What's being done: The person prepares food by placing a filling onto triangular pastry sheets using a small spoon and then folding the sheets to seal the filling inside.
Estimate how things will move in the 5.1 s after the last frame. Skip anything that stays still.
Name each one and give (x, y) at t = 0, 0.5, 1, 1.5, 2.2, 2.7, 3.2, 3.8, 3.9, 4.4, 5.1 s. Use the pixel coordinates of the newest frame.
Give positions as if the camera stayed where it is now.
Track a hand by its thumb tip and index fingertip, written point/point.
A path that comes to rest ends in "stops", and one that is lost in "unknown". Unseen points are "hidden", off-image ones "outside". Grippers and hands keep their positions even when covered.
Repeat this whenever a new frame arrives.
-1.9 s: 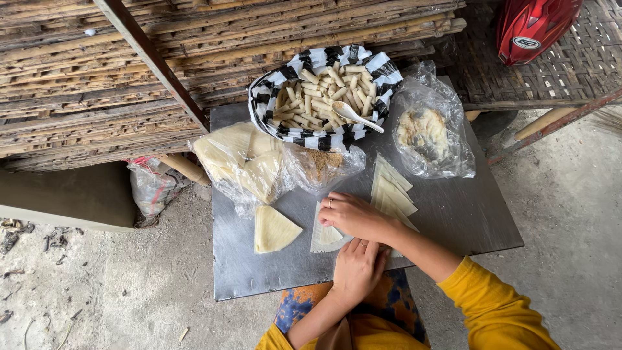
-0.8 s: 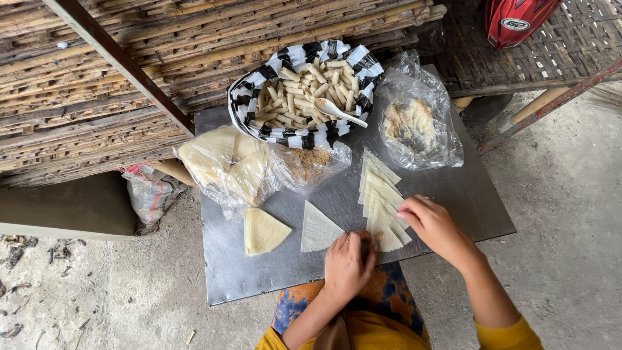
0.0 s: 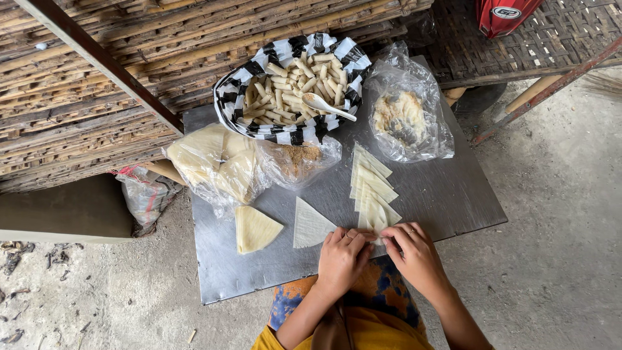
small white plastic spoon: (326, 106) (326, 106) (326, 106) (326, 106) (326, 106) (326, 106) (326, 106) (325, 114) (325, 116) (320, 158) (319, 149)
triangular pastry sheet: (377, 232) (375, 225) (372, 226) (373, 224) (370, 218) (378, 201) (359, 119) hidden hidden hidden hidden
left hand: (370, 248)/(370, 240) (368, 231)/(365, 227) (371, 226)/(368, 222) (372, 226)/(368, 222) (369, 229)/(358, 217) (370, 231)/(359, 219) (368, 229)/(355, 222) (365, 227)/(356, 223) stops
right hand: (385, 241)/(385, 232) (383, 230)/(384, 221) (379, 227)/(381, 220) (379, 228)/(380, 221) (399, 236)/(382, 209) (386, 207)/(382, 186) (378, 131)/(379, 115) (342, 112)/(347, 99) (340, 115)/(343, 107) (336, 163)/(334, 155) (335, 154)/(330, 144)

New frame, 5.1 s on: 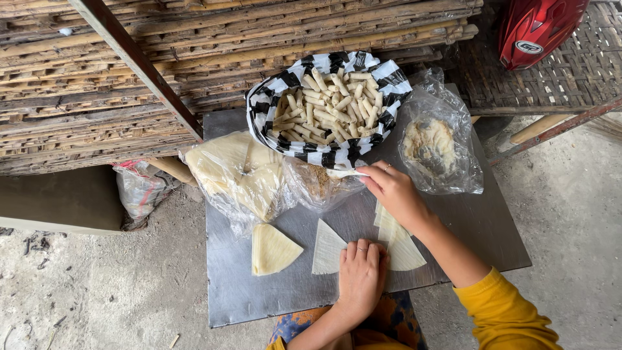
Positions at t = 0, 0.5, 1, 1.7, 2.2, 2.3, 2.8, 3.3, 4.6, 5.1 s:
small white plastic spoon: (348, 172) (333, 174) (342, 168) (341, 174) (418, 239) (419, 247) (424, 251) (425, 253) (417, 217) (425, 220)
triangular pastry sheet: (403, 252) (403, 252) (403, 252) (403, 252) (403, 252) (403, 252) (403, 252) (409, 257) (395, 281) (395, 281)
left hand: (385, 258)/(381, 253) (386, 258)/(382, 256) (393, 264)/(383, 256) (392, 264)/(382, 258) (389, 263)/(379, 258) (388, 262)/(382, 255) (388, 268)/(401, 257) (381, 272)/(408, 255) (375, 235)/(403, 219) (369, 235)/(389, 222)
right hand: (364, 179)/(360, 168) (341, 176)/(340, 175) (352, 168)/(347, 165) (369, 169)/(362, 167) (449, 231)/(442, 229) (447, 238)/(440, 237) (444, 242)/(438, 240) (444, 243)/(437, 241) (434, 211)/(430, 209) (440, 216)/(435, 214)

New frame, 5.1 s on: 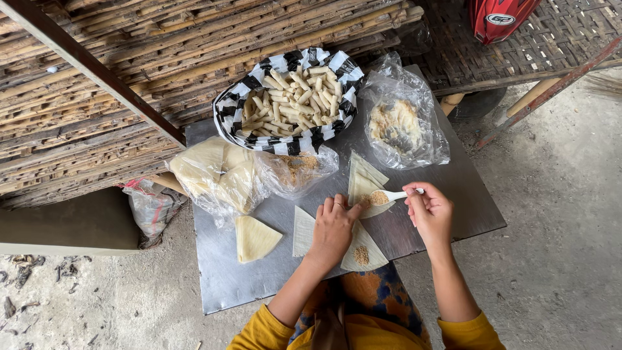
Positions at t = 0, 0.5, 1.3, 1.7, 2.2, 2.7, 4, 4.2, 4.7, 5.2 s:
small white plastic spoon: (394, 195) (392, 196) (414, 199) (407, 194) (377, 189) (393, 185) (313, 162) stops
triangular pastry sheet: (363, 252) (363, 252) (363, 252) (363, 252) (363, 252) (363, 252) (363, 252) (362, 248) (363, 245) (362, 239)
triangular pastry sheet: (371, 199) (370, 200) (376, 204) (392, 222) stops
left hand: (345, 217)/(363, 202) (350, 220)/(370, 197) (390, 233)/(381, 214) (409, 258)/(397, 239) (370, 252)/(366, 240) (320, 256)/(307, 259) (353, 269)/(331, 253) (354, 269)/(340, 254) (362, 273)/(353, 258) (357, 246)/(352, 245)
right hand: (409, 190)/(404, 189) (407, 190)/(403, 188) (442, 196)/(437, 195) (431, 189)/(427, 188) (388, 187)/(386, 183) (412, 182)/(409, 180) (388, 262)/(389, 270) (383, 261)/(387, 264) (367, 273)/(376, 264) (370, 253)/(373, 243)

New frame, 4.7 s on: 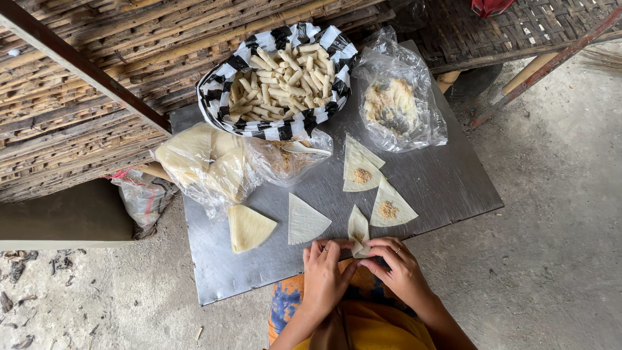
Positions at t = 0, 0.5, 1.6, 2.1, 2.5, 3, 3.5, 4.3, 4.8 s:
triangular pastry sheet: (359, 235) (357, 228) (355, 235) (355, 241) (351, 225) (356, 209) hidden hidden hidden
left hand: (357, 263)/(348, 248) (352, 235)/(347, 234) (353, 242)/(349, 238) (353, 242)/(344, 238) (340, 237)/(327, 229) (338, 242)/(330, 234) (375, 229)/(357, 212) (374, 225)/(362, 215) (373, 224)/(363, 219)
right hand: (363, 261)/(372, 253) (366, 241)/(368, 231) (360, 244)/(361, 236) (362, 243)/(364, 236) (370, 230)/(361, 201) (364, 213)/(365, 201) (395, 162)/(395, 149) (393, 222)/(380, 208) (410, 221)/(415, 210)

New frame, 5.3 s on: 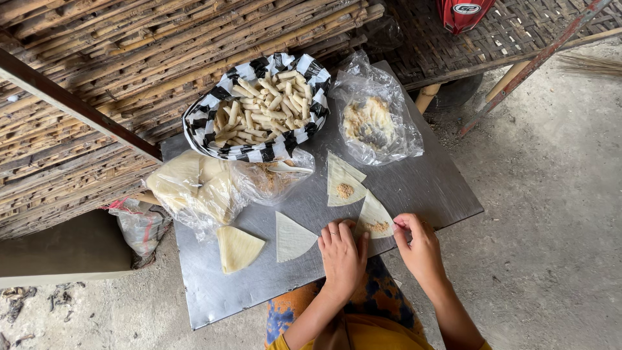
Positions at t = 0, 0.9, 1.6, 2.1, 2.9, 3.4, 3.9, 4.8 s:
triangular pastry sheet: (375, 220) (374, 222) (372, 219) (367, 214) (371, 222) (369, 229) (366, 210) (290, 94)
triangular pastry sheet: (343, 187) (343, 187) (343, 187) (343, 187) (343, 187) (343, 187) (343, 187) (343, 206)
left hand: (365, 233)/(351, 224) (365, 236)/(358, 228) (365, 232)/(366, 230) (364, 230)/(363, 224) (367, 232)/(365, 230) (368, 234)/(361, 234) (357, 229)/(346, 217) (344, 239)/(335, 222)
right hand: (394, 226)/(398, 221) (390, 230)/(393, 221) (375, 240)/(377, 222) (371, 226)/(375, 221) (375, 232)/(377, 226) (379, 235)/(381, 229) (391, 216)/(374, 187) (306, 102)/(308, 98)

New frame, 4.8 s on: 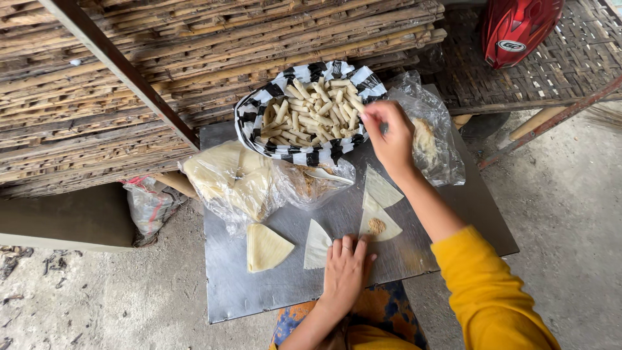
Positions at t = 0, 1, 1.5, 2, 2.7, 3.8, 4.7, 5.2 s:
triangular pastry sheet: (376, 222) (371, 240) stops
left hand: (373, 255)/(366, 237) (358, 253)/(354, 243) (359, 251)/(350, 238) (359, 254)/(350, 241) (357, 252)/(350, 242) (360, 259)/(362, 251) (364, 245)/(360, 239) (362, 243)/(359, 241)
right hand: (363, 115)/(366, 111) (382, 249)/(391, 236) (388, 257)/(368, 237) (396, 254)/(371, 234) (401, 255)/(377, 242) (378, 258)/(382, 248) (374, 248)/(377, 240) (376, 247)/(376, 240)

